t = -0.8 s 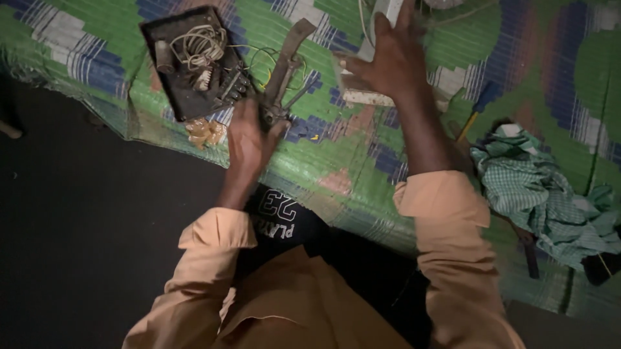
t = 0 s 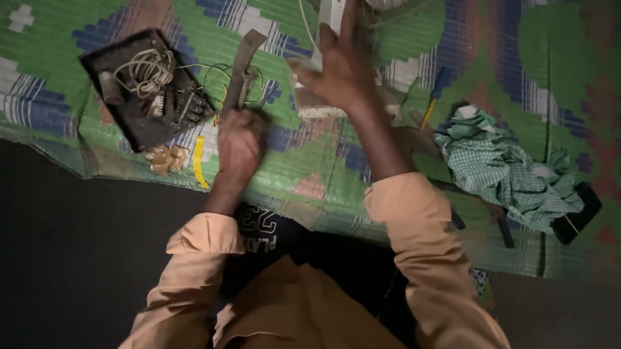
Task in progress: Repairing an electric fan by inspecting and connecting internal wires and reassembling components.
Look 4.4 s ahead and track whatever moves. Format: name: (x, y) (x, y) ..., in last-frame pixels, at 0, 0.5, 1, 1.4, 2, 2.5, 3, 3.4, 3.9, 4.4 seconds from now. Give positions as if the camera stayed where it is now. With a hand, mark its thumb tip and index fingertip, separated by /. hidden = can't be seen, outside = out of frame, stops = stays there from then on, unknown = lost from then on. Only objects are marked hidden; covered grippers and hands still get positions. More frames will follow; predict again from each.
cream electric table fan with wire cage: (340, 34) (348, 30) (369, 30) (405, 66) (410, 88) stops
white power cord: (307, 24) hidden hidden hidden (352, 122) (343, 128) (319, 118) (265, 61) (274, 87) (283, 115)
left hand: (262, 134)/(266, 130) (339, 27)/outside (353, 46)/(349, 27) (340, 102)/(336, 86) (335, 130)/(330, 110) (339, 138)/(326, 106) (331, 132)/(337, 114) (271, 81)/(268, 72) (313, 115)/(284, 81) (338, 168)/(349, 159)
right hand: (299, 69)/(326, 28) (306, 92)/(343, 45) (326, 105)/(340, 74) (323, 116)/(351, 87) (383, 123)/(389, 109) (381, 146)/(382, 140) (339, 149)/(336, 129) (385, 113)/(391, 102) (386, 117)/(387, 111) (364, 162)/(364, 154)

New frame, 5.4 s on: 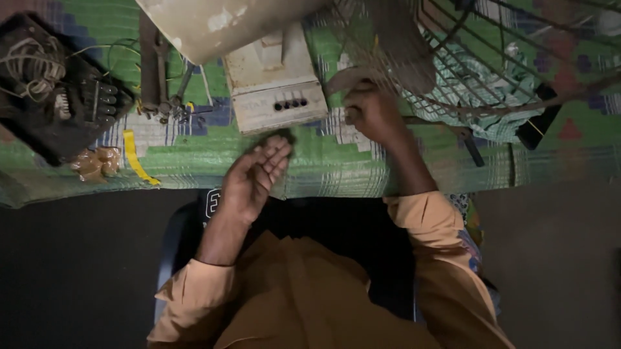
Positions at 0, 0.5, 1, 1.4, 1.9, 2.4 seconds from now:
left hand: (262, 150)/(280, 140) (284, 151)/(298, 146) (254, 154)/(270, 148) (135, 177)/(148, 186) (123, 216)/(104, 212) (329, 150)/(333, 129)
right hand: (350, 112)/(349, 105) (327, 134)/(325, 126) (316, 138)/(317, 130) (320, 133)/(322, 128) (325, 134)/(327, 130) (395, 129)/(401, 119)

